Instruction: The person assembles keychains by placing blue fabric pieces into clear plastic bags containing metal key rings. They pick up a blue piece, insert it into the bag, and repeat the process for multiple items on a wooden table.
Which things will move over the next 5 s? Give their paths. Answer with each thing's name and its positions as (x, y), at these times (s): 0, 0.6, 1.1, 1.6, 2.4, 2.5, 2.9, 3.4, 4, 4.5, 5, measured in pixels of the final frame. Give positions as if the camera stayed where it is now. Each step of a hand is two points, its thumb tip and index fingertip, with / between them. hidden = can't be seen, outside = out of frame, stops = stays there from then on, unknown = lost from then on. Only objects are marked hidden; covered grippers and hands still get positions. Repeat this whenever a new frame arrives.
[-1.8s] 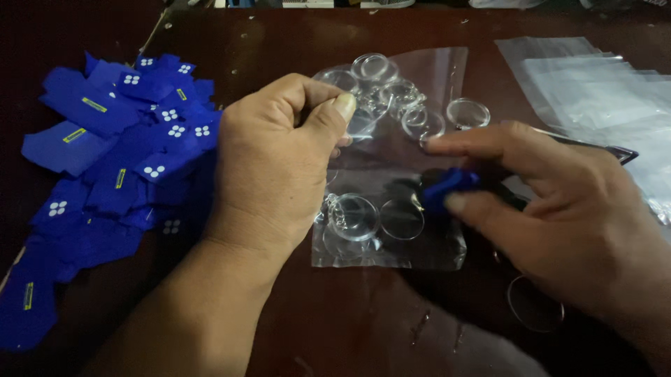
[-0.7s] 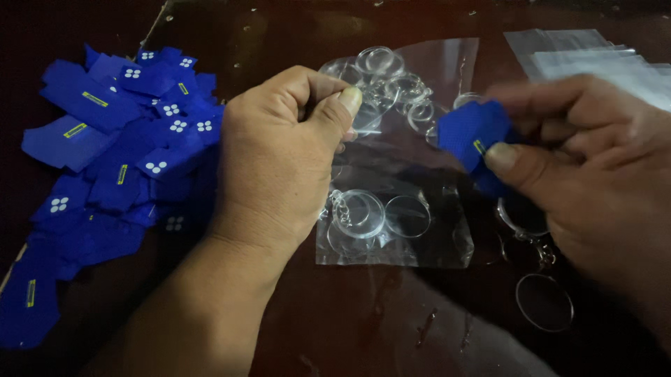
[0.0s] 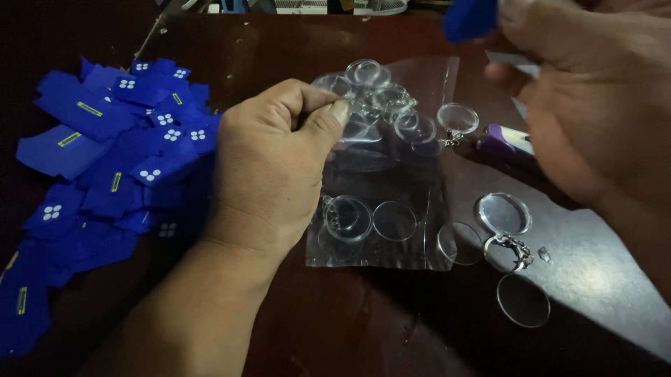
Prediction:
blue fabric piece with yellow label: (471, 17) (447, 22) (453, 14) (449, 34) (439, 197) (439, 197) (432, 205) (487, 38) (457, 16) (443, 39) (420, 194)
right hand: (509, 7)/outside (452, 46)/(458, 37) (461, 31)/(468, 29) (450, 62)/(451, 51) (476, 97)/(472, 72) (458, 173)/(444, 151) (442, 213)/(452, 214) (505, 33)/(510, 14) (478, 23)/(478, 10) (463, 53)/(473, 38) (509, 48)/(484, 38)

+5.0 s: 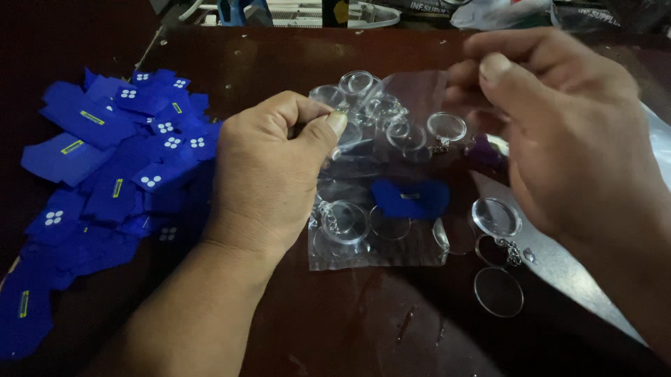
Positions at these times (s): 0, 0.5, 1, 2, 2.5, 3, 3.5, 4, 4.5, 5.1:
blue fabric piece with yellow label: (410, 198) (401, 199) (399, 213) (468, 47) (441, 36) (445, 74) (431, 150) (422, 153) (431, 187) (442, 202)
right hand: (488, 63)/(466, 53) (415, 229)/(407, 206) (421, 222)/(415, 204) (482, 45)/(500, 31) (443, 50)/(456, 51) (441, 69)/(448, 63) (475, 52)/(467, 31) (421, 204)/(410, 175) (418, 200)/(419, 171) (454, 183)/(420, 159)

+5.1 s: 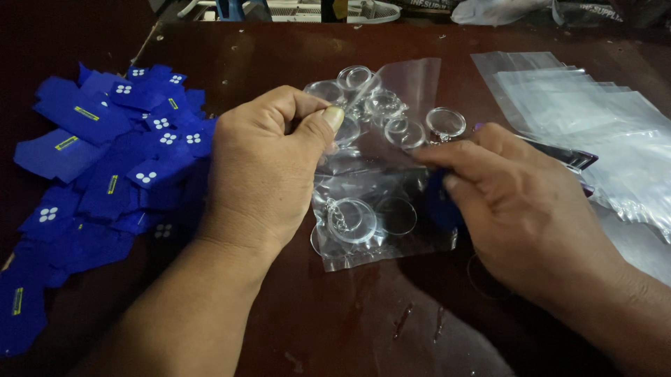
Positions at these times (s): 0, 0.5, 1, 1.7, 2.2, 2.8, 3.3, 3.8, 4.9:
blue fabric piece with yellow label: (440, 199) (477, 85) (468, 21) (472, 16) (458, 25) (455, 18) (441, 50) (436, 87) (444, 55)
left hand: (336, 110)/(339, 128) (334, 108)/(335, 138) (335, 110)/(332, 106) (344, 120)/(341, 130) (337, 105)/(335, 135) (344, 121)/(348, 141) (348, 119)/(349, 132) (341, 111)/(343, 120) (349, 115)/(354, 125)
right hand: (452, 180)/(418, 155) (500, 79)/(505, 76) (482, 20)/(499, 20) (479, 28)/(484, 25) (453, 51)/(462, 48) (451, 46)/(468, 43) (438, 79)/(436, 66) (441, 111)/(428, 103) (446, 85)/(433, 78)

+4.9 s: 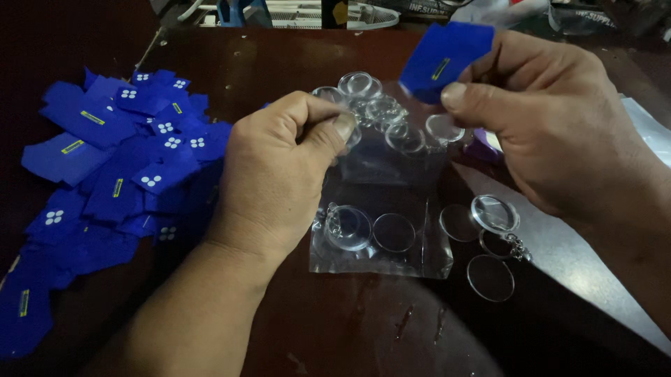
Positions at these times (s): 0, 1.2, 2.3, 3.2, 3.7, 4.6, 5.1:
blue fabric piece with yellow label: (442, 63) (374, 170) (429, 117) (451, 88) (467, 19) (424, 49) (429, 43)
clear plastic bag containing key ring parts: (383, 180) (365, 195) (371, 191) stops
left hand: (350, 120)/(355, 130) (346, 121)/(344, 140) (342, 118)/(345, 127) (340, 122)/(344, 134) (340, 112)/(343, 136) (351, 122)/(357, 133) (351, 122)/(358, 128)
right hand: (444, 92)/(432, 85) (405, 190)/(379, 167) (446, 100)/(440, 90) (465, 86)/(450, 85) (483, 38)/(480, 16) (444, 76)/(442, 83) (443, 68)/(435, 67)

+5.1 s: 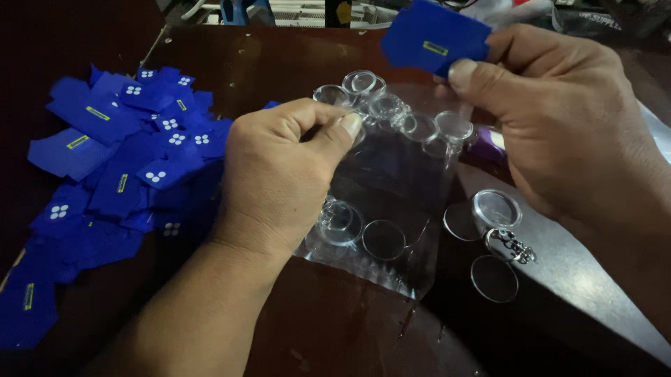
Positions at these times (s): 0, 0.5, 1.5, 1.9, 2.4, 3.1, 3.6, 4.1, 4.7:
blue fabric piece with yellow label: (435, 42) (424, 54) (370, 164) (372, 165) (367, 192) (369, 179) (420, 104) (446, 30) (416, 49)
clear plastic bag containing key ring parts: (380, 192) (380, 191) (363, 194) (359, 187) (352, 185) (360, 190) (365, 190) (373, 189) (379, 189)
left hand: (356, 120)/(362, 126) (355, 119)/(360, 126) (325, 126)/(323, 154) (322, 111)/(320, 141) (320, 102)/(320, 128) (334, 106)/(337, 121) (341, 114)/(343, 102) (351, 117)/(347, 130) (358, 117)/(347, 135)
right hand: (449, 67)/(441, 66) (446, 80)/(431, 84) (410, 153)/(397, 149) (405, 174)/(386, 157) (396, 176)/(377, 170) (414, 163)/(404, 177) (439, 114)/(441, 92) (470, 44)/(467, 33) (449, 67)/(463, 81)

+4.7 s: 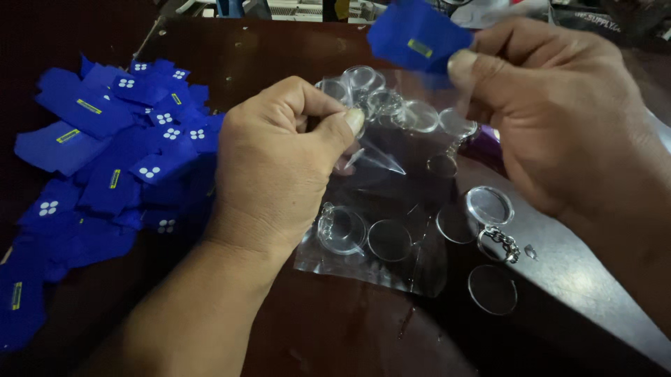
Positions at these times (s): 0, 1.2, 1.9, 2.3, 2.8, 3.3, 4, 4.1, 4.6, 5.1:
blue fabric piece with yellow label: (419, 42) (428, 45) (433, 33) (440, 29) (422, 33) (443, 23) (428, 48) (418, 58) (446, 40) (427, 62)
clear plastic bag containing key ring parts: (380, 185) (382, 180) (382, 177) (381, 176) (381, 184) (380, 192) (373, 204) (372, 203) (373, 195) (370, 202)
left hand: (359, 111)/(348, 130) (356, 105)/(352, 137) (355, 118)/(349, 127) (353, 109)/(346, 130) (363, 115)/(358, 132) (365, 107)/(354, 149) (371, 121)/(360, 151) (372, 119)/(365, 147) (360, 109)/(355, 130) (360, 114)/(361, 140)
right hand: (452, 61)/(467, 75) (450, 74)/(442, 86) (453, 65)/(451, 71) (460, 65)/(458, 78) (438, 66)/(434, 67) (457, 52)/(456, 68) (448, 82)/(435, 85) (434, 88)/(431, 103) (452, 87)/(437, 76) (442, 104)/(431, 91)

